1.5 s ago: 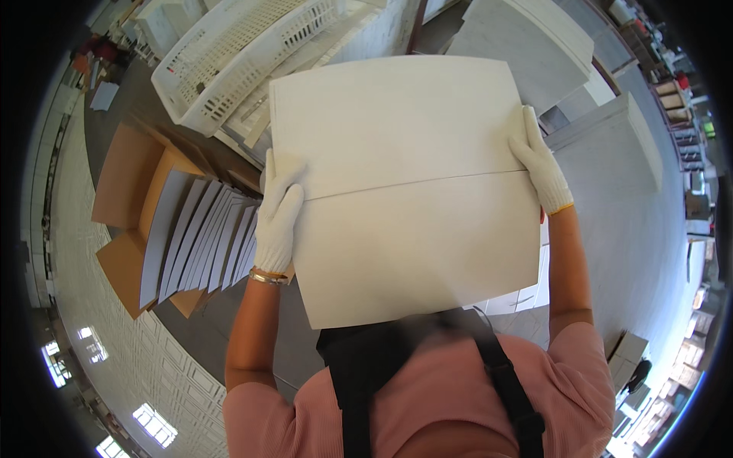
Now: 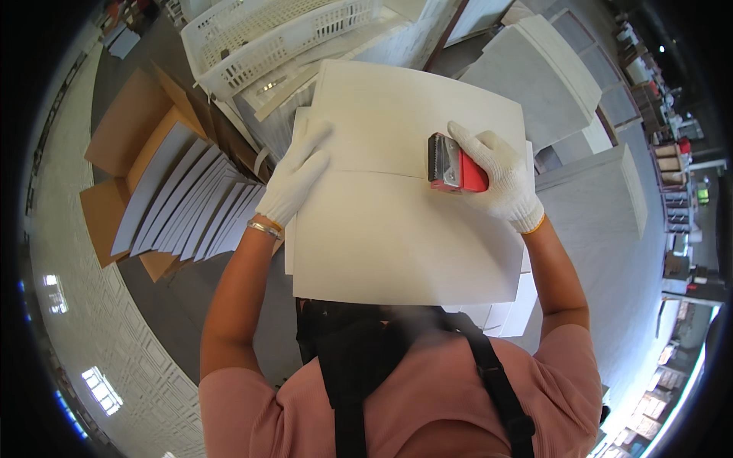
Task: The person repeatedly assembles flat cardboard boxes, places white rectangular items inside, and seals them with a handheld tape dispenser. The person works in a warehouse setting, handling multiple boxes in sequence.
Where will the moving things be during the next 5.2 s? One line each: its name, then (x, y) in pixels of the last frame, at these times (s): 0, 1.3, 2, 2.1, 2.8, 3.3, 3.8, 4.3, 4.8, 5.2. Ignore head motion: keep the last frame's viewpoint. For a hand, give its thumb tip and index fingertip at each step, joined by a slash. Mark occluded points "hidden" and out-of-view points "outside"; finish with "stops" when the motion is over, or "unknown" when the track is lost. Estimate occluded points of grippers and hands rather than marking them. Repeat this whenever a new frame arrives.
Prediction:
white cardboard box with brown interior: (403, 183) (377, 174) (385, 176) (384, 173) (415, 169) (424, 186) (426, 203) (423, 197) (478, 193) (437, 197)
red tape dispenser: (458, 165) (427, 176) (422, 180) (422, 183) (379, 183) (336, 188) (545, 229) (510, 222) (512, 212) (506, 218)
left hand: (324, 156)/(325, 128) (293, 156)/(305, 165) (314, 183)/(307, 195) (296, 176)/(292, 184) (337, 51)/(338, 35) (485, 98)/(458, 107) (480, 94)/(458, 101) (476, 92)/(460, 97) (513, 215)/(518, 204) (507, 223)/(490, 208)
right hand: (470, 182)/(458, 124) (453, 186)/(405, 154) (447, 188)/(397, 158) (446, 185)/(397, 156) (395, 188)/(371, 157) (398, 198)/(373, 182) (571, 231)/(552, 209) (531, 231)/(515, 210) (535, 222)/(515, 204) (514, 226)/(504, 208)

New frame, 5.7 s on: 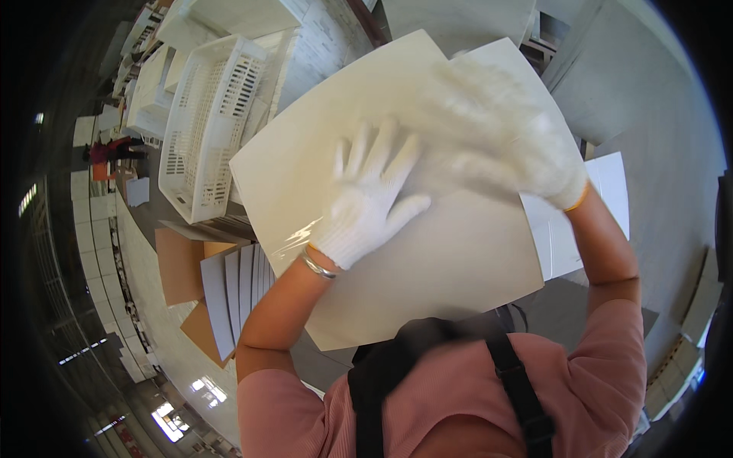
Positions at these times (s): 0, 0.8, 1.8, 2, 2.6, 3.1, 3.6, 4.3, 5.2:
white cardboard box with brown interior: (384, 200) (389, 176) (360, 196) (367, 193) (183, 281) (177, 302) (207, 284) (200, 291) (201, 281)
left hand: (413, 185)/(401, 133) (254, 237)/(277, 218) (268, 266)/(278, 256) (287, 266)/(294, 266) (185, 386)/(187, 375) (205, 383)/(210, 374) (230, 348)/(239, 350) (172, 272)/(160, 272) (183, 274)/(173, 273)

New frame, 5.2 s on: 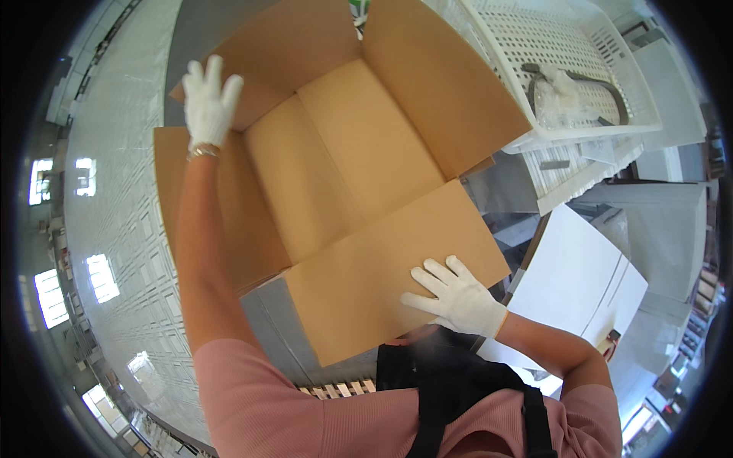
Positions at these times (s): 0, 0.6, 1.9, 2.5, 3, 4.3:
white cardboard box with brown interior: (338, 166) (306, 82) stops
red tape dispenser: (607, 346) (607, 346) (601, 322) (608, 325) (598, 321) (611, 354)
flat white cardboard box: (567, 292) (567, 292) (577, 296) (606, 333) (630, 371) (588, 316)
left hand: (240, 78)/(225, 59) (391, 303)/(369, 253) (487, 287)/(461, 260) (532, 330)/(516, 312) (565, 446)/(551, 419) (593, 446)/(591, 393)
right hand: (431, 320)/(411, 297) (517, 350)/(531, 323) (603, 331)/(607, 324) (608, 337)/(609, 332) (601, 332)/(607, 328) (679, 313)/(697, 312)

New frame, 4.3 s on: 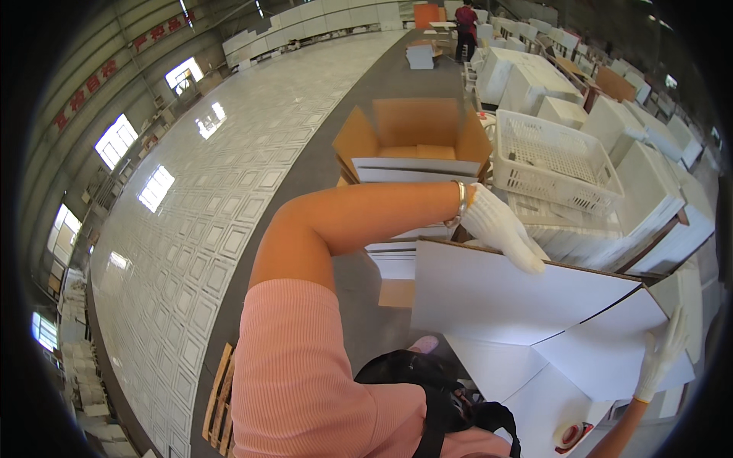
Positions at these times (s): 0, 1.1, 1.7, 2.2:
flat white cardboard box: (544, 315) (546, 325) (536, 319) (544, 341)
left hand: (537, 276)/(526, 263) (512, 263)/(534, 255) (514, 265)/(523, 262) (607, 352)/(605, 324)
right hand: (658, 338)/(677, 310) (646, 373)/(646, 372) (651, 354)/(651, 357) (655, 337)/(651, 341)

